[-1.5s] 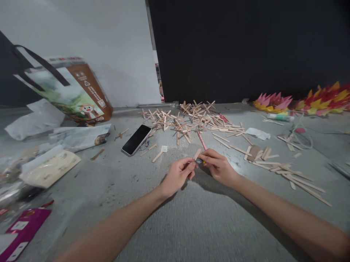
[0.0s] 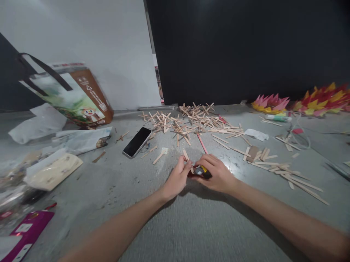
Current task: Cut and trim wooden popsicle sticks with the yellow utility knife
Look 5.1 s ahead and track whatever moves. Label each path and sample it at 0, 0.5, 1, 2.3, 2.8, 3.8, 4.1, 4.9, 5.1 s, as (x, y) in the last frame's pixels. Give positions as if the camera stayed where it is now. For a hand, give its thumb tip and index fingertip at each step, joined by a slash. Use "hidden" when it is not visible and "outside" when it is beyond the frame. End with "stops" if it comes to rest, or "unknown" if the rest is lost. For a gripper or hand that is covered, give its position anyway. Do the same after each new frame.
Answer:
wooden popsicle stick: (188, 159) (186, 158) (190, 156) (196, 158) (195, 159) stops
yellow and black utility knife: (201, 171) (209, 160) (213, 157) (202, 163) (202, 165) stops
left hand: (192, 161)/(190, 165) (188, 156)/(192, 166) (190, 159)/(192, 165) (194, 162)/(194, 171) (195, 163)/(196, 171) (196, 164)/(197, 172) (196, 164)/(198, 172) (198, 166)/(197, 173) (198, 166)/(195, 176)
right hand: (195, 175)/(196, 169) (209, 162)/(201, 160) (211, 161)/(207, 151) (203, 164)/(194, 158) (204, 166)/(194, 161) stops

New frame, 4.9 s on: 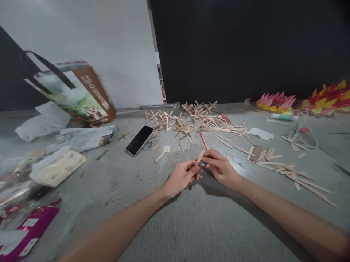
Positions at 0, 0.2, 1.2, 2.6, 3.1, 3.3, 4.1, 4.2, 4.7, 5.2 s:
left hand: (201, 165)/(200, 172) (201, 164)/(198, 175) (201, 164)/(198, 176) (200, 162)/(196, 165) (197, 160)/(198, 163) (198, 161)/(199, 162) (200, 164)/(200, 159) (203, 168)/(203, 158) (196, 162)/(195, 154) (197, 163)/(196, 155)

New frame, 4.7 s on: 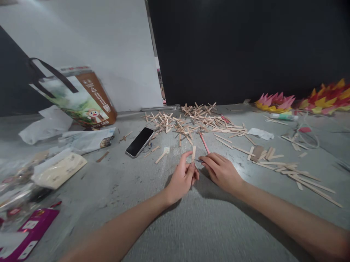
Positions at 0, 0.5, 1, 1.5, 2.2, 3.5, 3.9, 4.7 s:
left hand: (196, 162)/(195, 155) (196, 163)/(196, 156) (196, 162)/(196, 156) (195, 161)/(192, 151) (196, 163)/(191, 148) (199, 165)/(194, 150) stops

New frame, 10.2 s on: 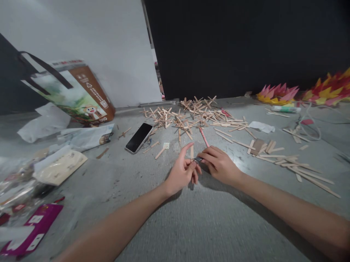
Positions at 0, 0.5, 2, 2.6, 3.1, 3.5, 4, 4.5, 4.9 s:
yellow and black utility knife: (201, 160) (201, 161) (205, 157) (207, 155) (206, 155) (206, 155) (205, 158) stops
left hand: (199, 160)/(193, 145) (200, 160)/(193, 145) (205, 165)/(196, 147) (204, 164)/(194, 147) (203, 163)/(194, 147) (203, 163)/(194, 147) (202, 164)/(195, 148) stops

